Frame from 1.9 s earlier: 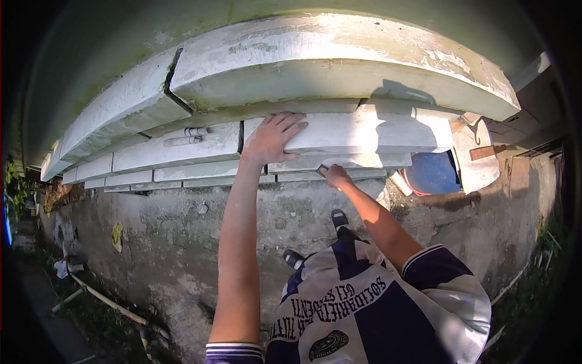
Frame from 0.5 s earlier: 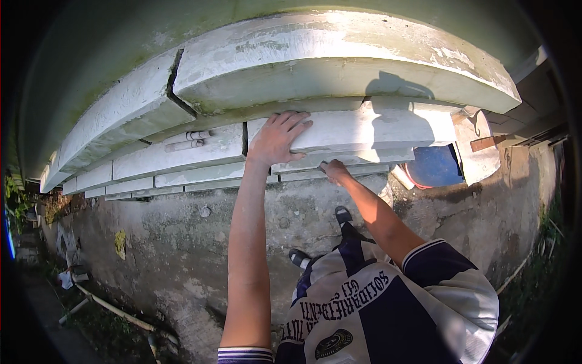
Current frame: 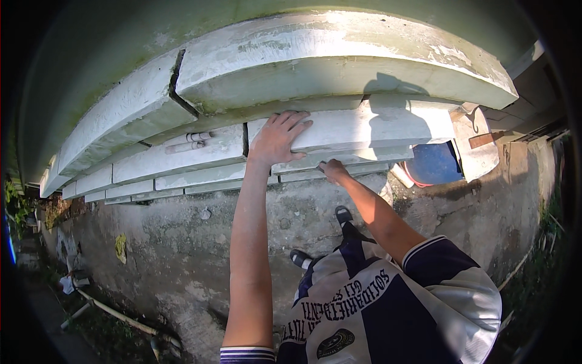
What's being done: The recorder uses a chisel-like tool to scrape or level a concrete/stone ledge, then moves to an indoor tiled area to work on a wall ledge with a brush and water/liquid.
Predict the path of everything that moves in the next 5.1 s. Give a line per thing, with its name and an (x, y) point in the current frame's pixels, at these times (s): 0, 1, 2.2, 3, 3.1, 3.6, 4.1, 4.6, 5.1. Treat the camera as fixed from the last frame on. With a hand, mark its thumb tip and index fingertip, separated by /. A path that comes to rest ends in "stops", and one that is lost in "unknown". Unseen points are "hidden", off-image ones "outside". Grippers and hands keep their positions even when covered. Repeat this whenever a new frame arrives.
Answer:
metal scraper with black and yellow handle: (325, 167) (323, 167) (317, 168) (316, 169) (320, 174) (314, 168) (314, 166) (311, 171) (309, 170)
right hand: (319, 165)/(325, 177) (317, 164)/(321, 175) (311, 166)/(314, 176) (309, 170)/(314, 179) (311, 169)/(315, 177) (310, 163)/(315, 171) (310, 164)/(315, 168) (306, 168)/(310, 178) (307, 167)/(311, 174)

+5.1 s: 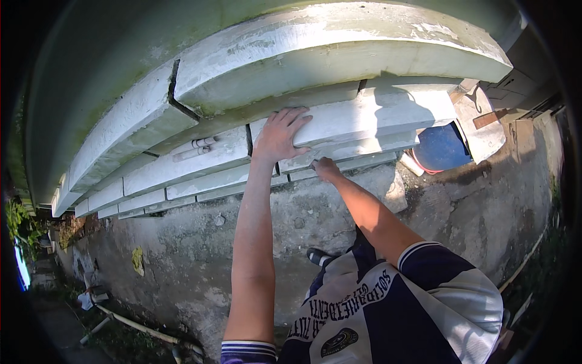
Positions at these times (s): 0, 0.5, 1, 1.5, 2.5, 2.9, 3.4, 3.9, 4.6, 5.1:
metal scraper with black and yellow handle: (316, 167) (319, 173) (310, 170) (319, 178) (312, 175) (317, 179) (316, 180) (307, 176) (308, 181) (307, 184)
right hand: (314, 163)/(318, 170) (309, 166)/(313, 172) (304, 159)/(307, 169) (306, 168)/(312, 179) (299, 161)/(304, 172) (304, 167)/(309, 180) (302, 169)/(308, 179) (290, 160)/(298, 171) (291, 161)/(294, 172) (293, 166)/(295, 179)

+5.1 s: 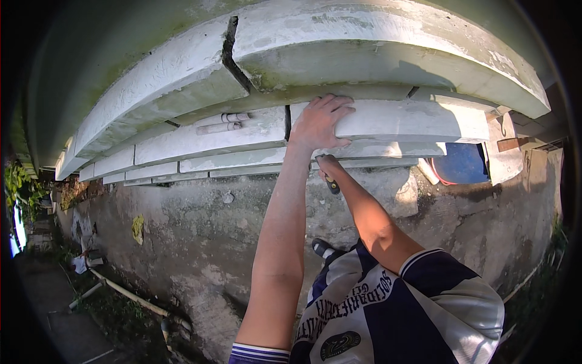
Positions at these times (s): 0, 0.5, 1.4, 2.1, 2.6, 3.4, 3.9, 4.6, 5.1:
metal scraper with black and yellow handle: (328, 177) (323, 156) (322, 157) (340, 161) (329, 166) (345, 183) (342, 173) (347, 172) (350, 175)
left hand: (345, 142)/(350, 112) (345, 142)/(351, 113) (344, 141)/(350, 111) (344, 142)/(348, 112) (343, 139)/(346, 111) (341, 141)/(343, 112) (343, 139)/(344, 110) (348, 139)/(351, 109) (279, 136)/(273, 127)
right hand: (315, 156)/(316, 170) (316, 155)/(323, 165) (313, 156)/(323, 158) (311, 157)/(320, 143) (311, 159)/(316, 160) (336, 169)/(338, 177) (332, 156)/(333, 165) (335, 154)/(338, 162) (334, 156)/(339, 166)

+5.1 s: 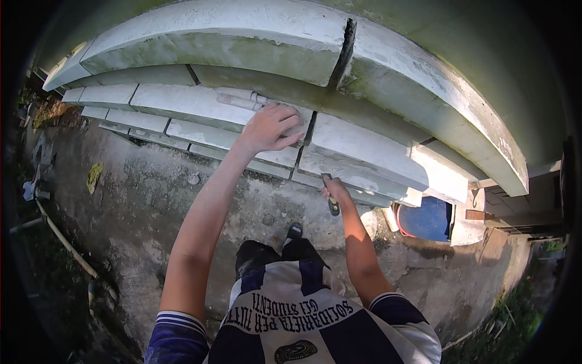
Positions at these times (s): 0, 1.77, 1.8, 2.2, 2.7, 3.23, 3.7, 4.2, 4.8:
metal scraper with black and yellow handle: (331, 196) (320, 187) (320, 187) (320, 194) (321, 195) (322, 188) (326, 195) (331, 191) (325, 194)
left hand: (299, 134)/(298, 124) (273, 118)/(273, 114) (272, 119)/(272, 115) (266, 118)/(266, 115) (266, 118)/(266, 115) (263, 117)/(262, 113) (266, 118)/(266, 114) (270, 118)/(270, 115) (271, 120)/(271, 116)

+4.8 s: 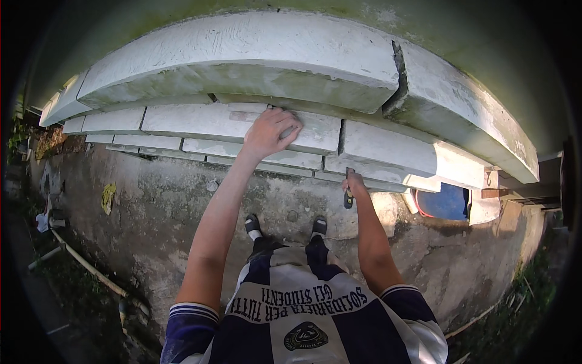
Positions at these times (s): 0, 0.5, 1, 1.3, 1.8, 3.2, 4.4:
metal scraper with black and yellow handle: (348, 189) (343, 190) (348, 191) (343, 187) (342, 186) (350, 190) (363, 189)
right hand: (349, 166)/(345, 177) (346, 168)/(342, 176) (345, 167)/(342, 177) (346, 167)/(342, 174) (342, 168)/(341, 174) (354, 168)/(350, 178) (364, 170)/(361, 178)

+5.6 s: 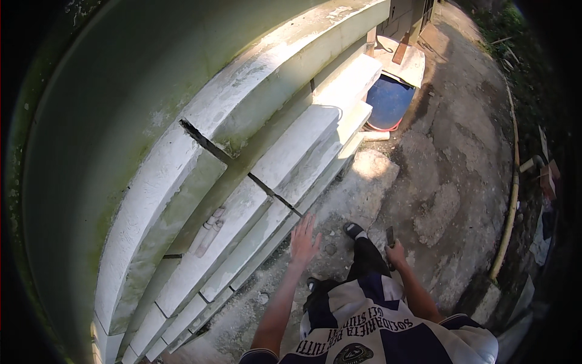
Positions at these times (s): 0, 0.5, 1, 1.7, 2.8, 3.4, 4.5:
metal scraper with black and yellow handle: (391, 245) (404, 264) (404, 230) (406, 254) (357, 195) (290, 204) (293, 212)
left hand: (321, 234)/(315, 215) (344, 173)/(335, 152) (332, 167)/(315, 155) (304, 201)/(281, 195) (306, 210)/(288, 203) (299, 285)/(286, 284) (298, 289)/(287, 284)
right hand: (386, 247)/(390, 245) (398, 266)/(402, 264) (400, 233)/(404, 233) (401, 255)/(405, 255) (362, 207)/(353, 192) (296, 212)/(288, 202) (300, 218)/(289, 206)

